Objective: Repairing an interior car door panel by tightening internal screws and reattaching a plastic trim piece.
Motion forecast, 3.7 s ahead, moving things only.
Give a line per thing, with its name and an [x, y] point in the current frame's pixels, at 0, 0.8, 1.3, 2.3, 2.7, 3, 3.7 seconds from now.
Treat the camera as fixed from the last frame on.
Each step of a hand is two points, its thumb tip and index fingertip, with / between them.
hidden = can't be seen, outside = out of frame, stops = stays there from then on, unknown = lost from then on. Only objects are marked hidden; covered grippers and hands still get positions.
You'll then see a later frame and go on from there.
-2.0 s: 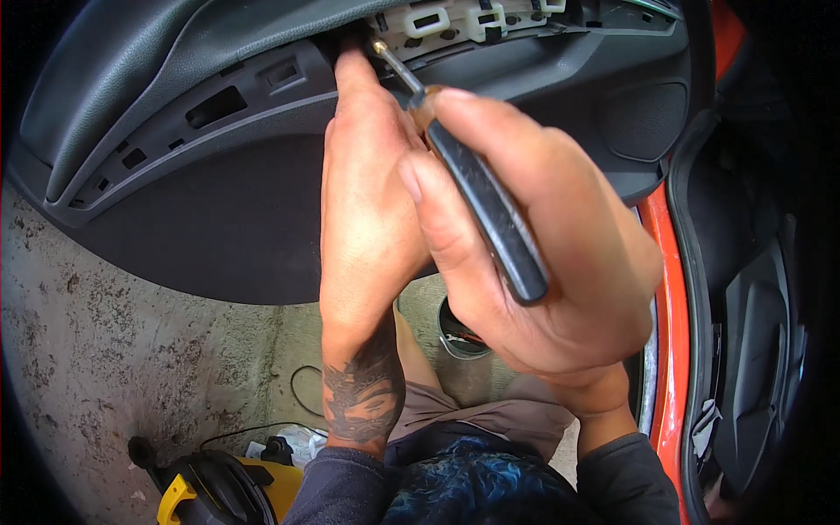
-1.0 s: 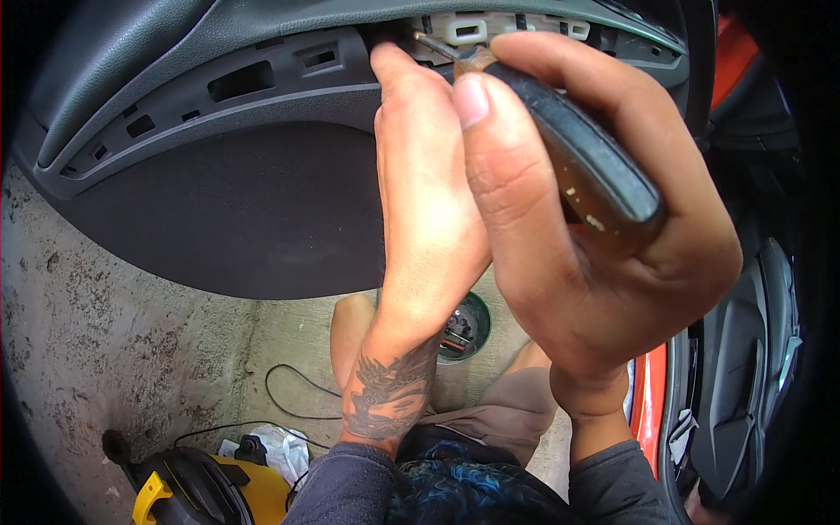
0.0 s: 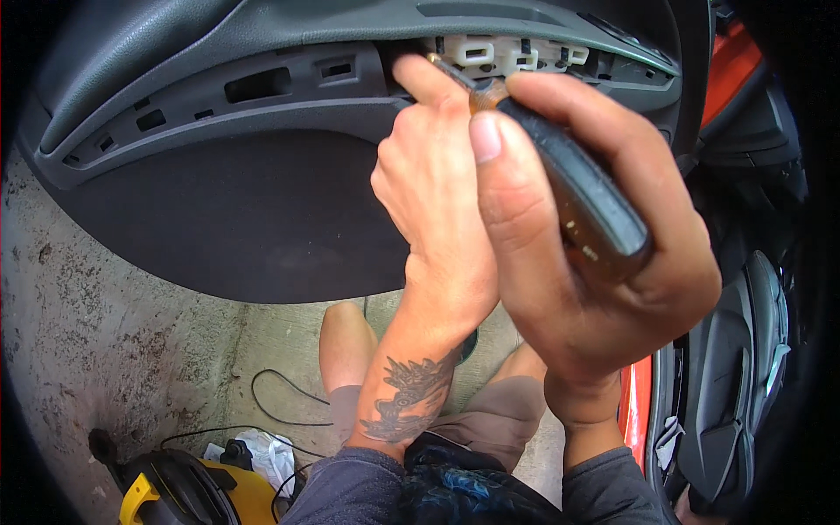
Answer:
screwdriver with black and amber handle: [549, 148] [595, 324] [511, 237] [454, 146] [432, 229] [444, 246] [466, 200]
small brass screw: [432, 58] [520, 142] [498, 114] [466, 90] [458, 89] [454, 91] [460, 83]
left hand: [505, 89]/[443, 92] [417, 115]/[380, 119] [386, 109]/[363, 89] [411, 137]/[393, 93] [396, 140]/[392, 81] [394, 136]/[365, 88] [372, 133]/[356, 101]
right hand: [486, 150]/[517, 89] [567, 343]/[630, 290] [487, 233]/[527, 193] [428, 222]/[455, 168] [425, 218]/[465, 156] [438, 213]/[466, 167] [445, 184]/[478, 145]

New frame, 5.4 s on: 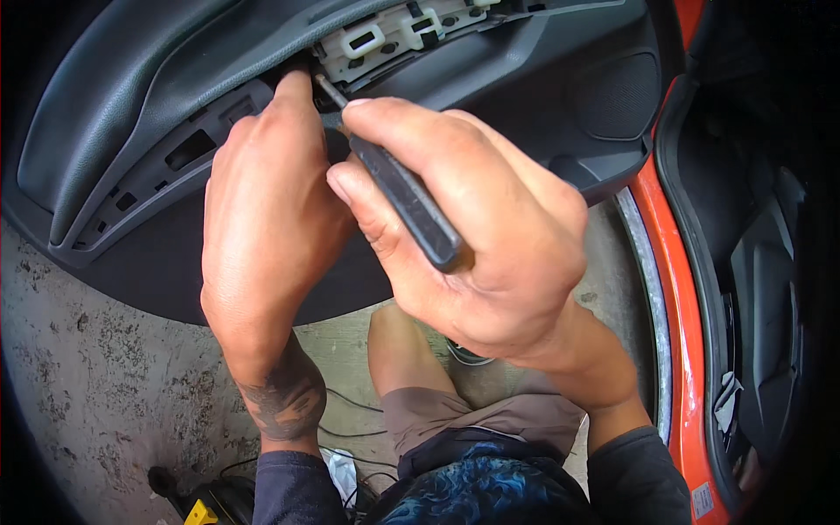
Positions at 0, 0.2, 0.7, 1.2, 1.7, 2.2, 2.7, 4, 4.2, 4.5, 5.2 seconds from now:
screwdriver with black and amber handle: [391, 177] [386, 178] [379, 191] [367, 202] [396, 182] [392, 179] [389, 187] [397, 180] [388, 185] [393, 187] [394, 199]
left hand: [339, 152]/[302, 126] [328, 149]/[298, 127] [331, 141]/[302, 124] [324, 143]/[298, 130] [346, 159]/[308, 89] [337, 145]/[306, 103] [333, 153]/[304, 124] [333, 132]/[329, 65] [344, 107]/[330, 65] [331, 122]/[325, 59] [328, 126]/[323, 68]
right hand: [354, 177]/[374, 136] [348, 179]/[365, 129] [352, 185]/[364, 131] [350, 186]/[348, 135] [361, 178]/[376, 127] [355, 176]/[376, 125] [352, 182]/[371, 121] [352, 172]/[380, 112] [347, 179]/[368, 117] [360, 181]/[376, 115] [359, 199]/[379, 126]

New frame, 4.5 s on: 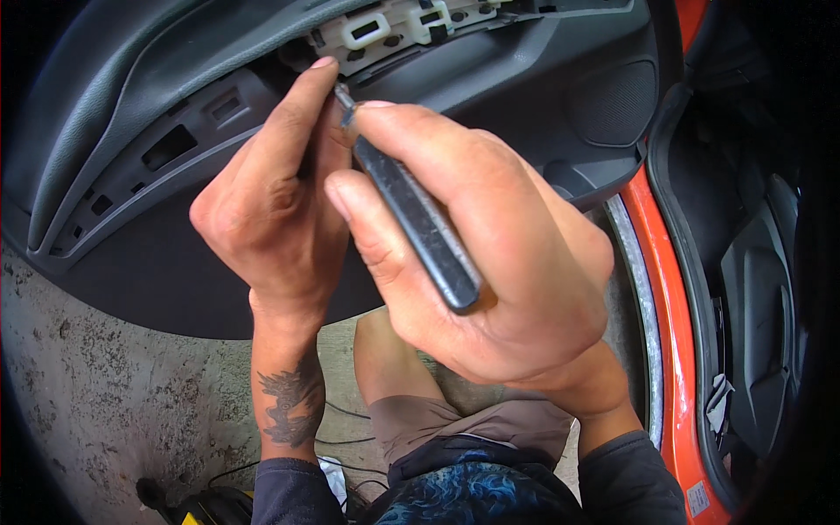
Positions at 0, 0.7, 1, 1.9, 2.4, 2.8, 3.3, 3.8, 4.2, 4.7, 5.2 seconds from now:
screwdriver with black and amber handle: [400, 197] [400, 210] [406, 216] [404, 222] [390, 227] [408, 189] [361, 218] [396, 200] [342, 114] [379, 154] [400, 155]
left hand: [325, 120]/[322, 50] [322, 124]/[319, 59] [332, 129]/[327, 62] [340, 129]/[334, 66] [335, 127]/[327, 71] [336, 130]/[325, 60] [374, 114]/[347, 70] [353, 102]/[352, 60] [349, 103]/[336, 62] [343, 109]/[329, 56] [348, 107]/[341, 42]
right hand: [361, 189]/[385, 111] [358, 208]/[388, 125] [360, 205]/[383, 128] [363, 211]/[383, 147] [352, 221]/[368, 150] [353, 191]/[389, 108] [325, 200]/[359, 109] [351, 220]/[391, 108] [392, 127]/[423, 104] [364, 137]/[439, 181] [373, 144]/[430, 147]

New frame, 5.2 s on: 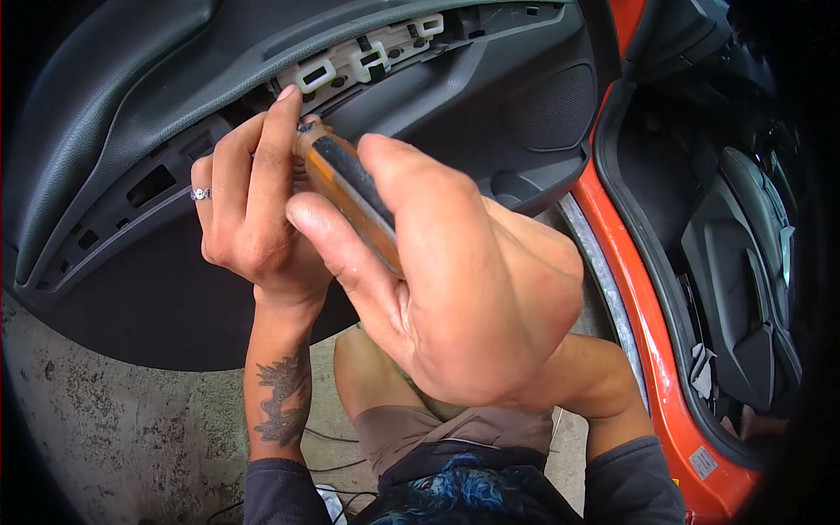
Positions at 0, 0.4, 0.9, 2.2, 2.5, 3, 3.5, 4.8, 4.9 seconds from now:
screwdriver with black and amber handle: [348, 184] [297, 147] [305, 162] [343, 167] [322, 161] [345, 161] hidden [311, 124] [325, 131]
left hand: [305, 144]/[296, 87] [310, 137]/[293, 99] [299, 139]/[284, 88] [289, 120]/[362, 81] [264, 123]/[325, 77] [278, 105]/[344, 67] [276, 106]/[331, 55] [287, 116]/[321, 65] [280, 115]/[311, 62]
right hand: [326, 177]/[372, 175] [359, 204]/[343, 154] [345, 227]/[353, 155] [335, 215]/[359, 162] [358, 216]/[364, 158] [350, 197]/[365, 180] [339, 225]/[348, 185] [326, 214]/[339, 202] [338, 213]/[351, 194]

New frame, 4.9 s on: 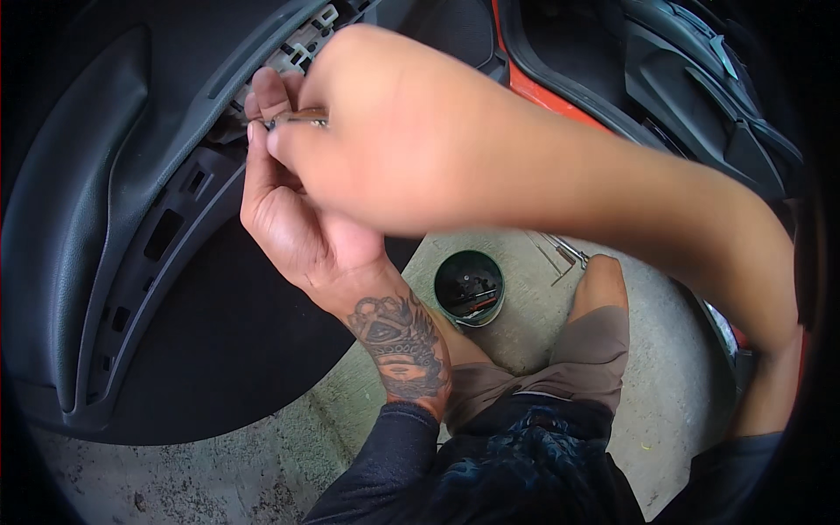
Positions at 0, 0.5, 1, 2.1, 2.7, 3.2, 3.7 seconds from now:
screwdriver with black and amber handle: [297, 119] [277, 125] hidden hidden [287, 131] [302, 127] [304, 134]
left hand: [254, 128]/[259, 80] [253, 122]/[265, 70] [272, 123]/[295, 65] [260, 100]/[280, 52] [265, 129]/[279, 81] [264, 133]/[275, 84] [262, 133]/[281, 75]
right hand: [336, 173]/[338, 158] [333, 186]/[323, 162] [346, 186]/[343, 157] [343, 167]/[349, 149] [335, 147]/[347, 126] [331, 149]/[355, 116] [323, 159]/[375, 135]

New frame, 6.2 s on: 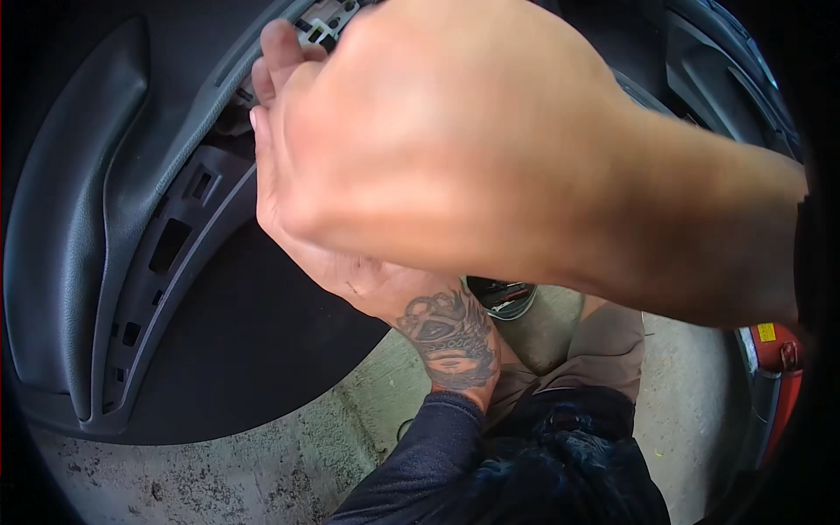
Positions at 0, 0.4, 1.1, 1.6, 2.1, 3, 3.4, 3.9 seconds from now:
right hand: [345, 221]/[369, 202] [382, 172]/[378, 138] [350, 136]/[352, 100] [314, 195]/[317, 156] [349, 158]/[346, 142] [317, 158]/[321, 145] [388, 158]/[378, 147] [292, 135]/[304, 130]

